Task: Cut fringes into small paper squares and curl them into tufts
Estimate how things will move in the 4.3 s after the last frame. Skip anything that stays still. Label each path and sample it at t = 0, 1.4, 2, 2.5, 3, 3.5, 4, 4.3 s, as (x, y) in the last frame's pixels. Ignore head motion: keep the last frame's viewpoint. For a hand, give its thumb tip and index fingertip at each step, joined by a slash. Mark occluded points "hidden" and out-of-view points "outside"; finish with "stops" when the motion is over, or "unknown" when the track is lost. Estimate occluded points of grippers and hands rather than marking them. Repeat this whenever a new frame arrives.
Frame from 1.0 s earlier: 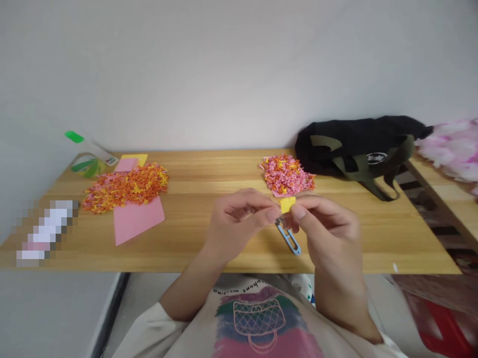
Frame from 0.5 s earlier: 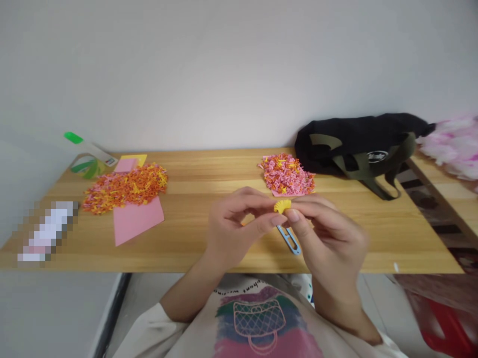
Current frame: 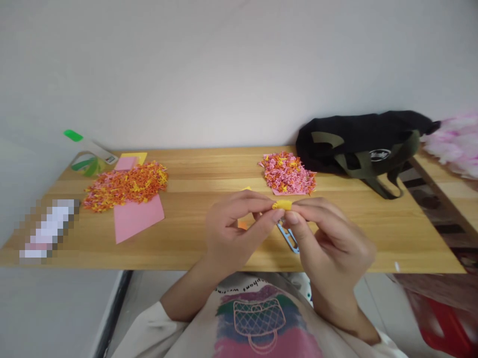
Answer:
small yellow fringed paper tuft: (282, 205) (274, 207) (284, 245) (269, 263) hidden hidden hidden hidden
blue-handled thread snips: (288, 237) (288, 237) (288, 237) (288, 237) (288, 237) (288, 237) (271, 223) (272, 223)
left hand: (283, 211)/(284, 217) (284, 216)/(274, 216) (311, 256)/(281, 242) (319, 277)/(268, 249) (220, 197)/(216, 214) (73, 156)/(42, 130) (229, 219)/(230, 212) (232, 217)/(233, 211)
right hand: (286, 215)/(284, 216) (283, 221)/(278, 206) unknown

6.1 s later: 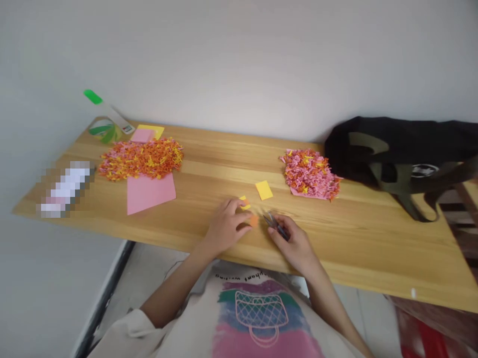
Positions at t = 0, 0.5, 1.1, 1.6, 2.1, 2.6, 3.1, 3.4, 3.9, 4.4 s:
blue-handled thread snips: (277, 226) (277, 222) (280, 225) (285, 235) (275, 237) (275, 235) (273, 235) stops
small orange paper square: (254, 221) (256, 218) (260, 211) (252, 204) (262, 214) (263, 220) (261, 218) (263, 219) stops
left hand: (250, 226)/(252, 218) (252, 220)/(254, 219) (255, 211)/(256, 222) (250, 203)/(250, 213) (260, 215)/(260, 224) (262, 220)/(260, 232) (259, 218)/(256, 231) (261, 219)/(259, 232) stops
right hand: (270, 228)/(269, 220) (260, 220)/(261, 224) (270, 214)/(264, 209) (285, 216)/(267, 221) (279, 227)/(268, 244) (276, 234)/(267, 253) (276, 237)/(264, 251) (273, 238)/(264, 250) (276, 236)/(269, 254) (274, 237)/(273, 260)

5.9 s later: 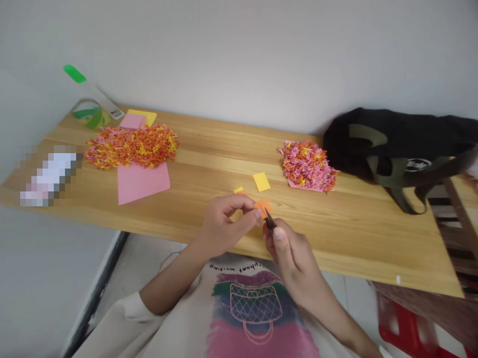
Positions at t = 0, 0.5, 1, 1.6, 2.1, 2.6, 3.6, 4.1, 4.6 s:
blue-handled thread snips: (270, 224) (270, 222) (271, 221) (294, 217) (292, 221) (269, 228) stops
small orange paper square: (262, 209) (264, 209) (266, 209) (266, 208) (261, 204) (255, 208) stops
left hand: (260, 211)/(257, 224) (261, 211)/(258, 223) (263, 210)/(261, 224) (259, 213)/(266, 226) (261, 204)/(261, 225) (254, 207)/(251, 229) (250, 203)/(248, 228) (253, 207)/(252, 231) (253, 208)/(250, 230)
right hand: (273, 229)/(267, 249) (271, 227)/(273, 251) (272, 225)/(274, 248) (267, 214)/(263, 210) (294, 207)/(272, 224) (273, 222)/(261, 252) (272, 218)/(260, 250) (271, 219)/(255, 248) (268, 221)/(250, 246)

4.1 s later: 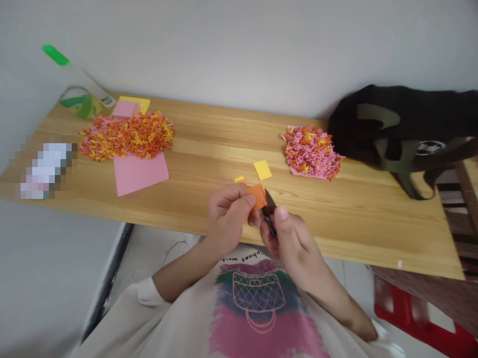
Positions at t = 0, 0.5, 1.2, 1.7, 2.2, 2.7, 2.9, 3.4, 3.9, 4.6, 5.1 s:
blue-handled thread snips: (270, 214) (269, 214) (270, 201) (300, 199) (310, 202) (315, 207) (318, 206) (320, 209) stops
small orange paper square: (256, 196) (254, 195) (249, 192) (277, 216) (280, 223) (279, 221) (280, 220) (280, 223) stops
left hand: (254, 194)/(254, 219) (254, 195)/(251, 219) (248, 191)/(245, 213) (277, 226)/(262, 235) (289, 243)/(281, 241) (295, 236)/(273, 242) (296, 236)/(272, 242) (291, 239)/(273, 244) (296, 239)/(275, 242) stops
right hand: (274, 206)/(257, 236) (270, 208)/(251, 235) (274, 203)/(263, 218) (275, 202)/(278, 214) (280, 209)/(284, 223) (281, 210)/(286, 222) (284, 210)/(287, 219) (285, 211)/(290, 222) stops

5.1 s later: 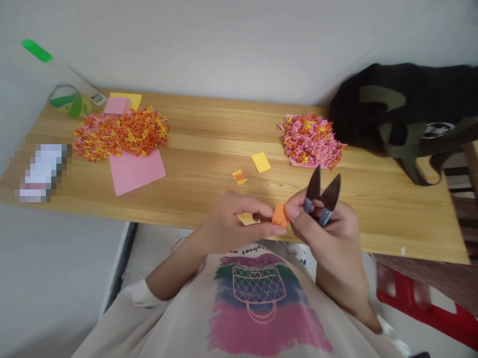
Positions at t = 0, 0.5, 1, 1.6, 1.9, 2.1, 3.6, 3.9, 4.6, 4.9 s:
left hand: (294, 232)/(273, 236) (293, 229)/(274, 236) (290, 231)/(276, 239) (292, 237)/(278, 242) (291, 234)/(278, 242) (291, 241)/(279, 240) (296, 238)/(281, 241) (294, 234)/(286, 238) (296, 238)/(283, 242) (294, 237)/(281, 244)

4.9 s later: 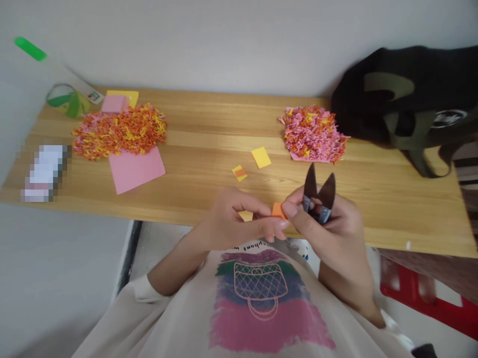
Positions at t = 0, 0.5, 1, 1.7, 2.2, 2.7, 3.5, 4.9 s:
blue-handled thread snips: (318, 199) (315, 200) (308, 199) (373, 142) hidden hidden hidden hidden
small orange paper square: (279, 211) (277, 218) (273, 219) (297, 196) (303, 175) (326, 149) hidden (326, 152)
left hand: (294, 233)/(281, 240) (297, 218)/(276, 242) (289, 219)/(270, 239) (315, 261)/(304, 237) unknown
right hand: (281, 203)/(288, 214) (278, 206)/(285, 218) (276, 208)/(286, 223) (309, 166)/(309, 198) (312, 154)/(326, 187) (343, 131)/(351, 167) unknown

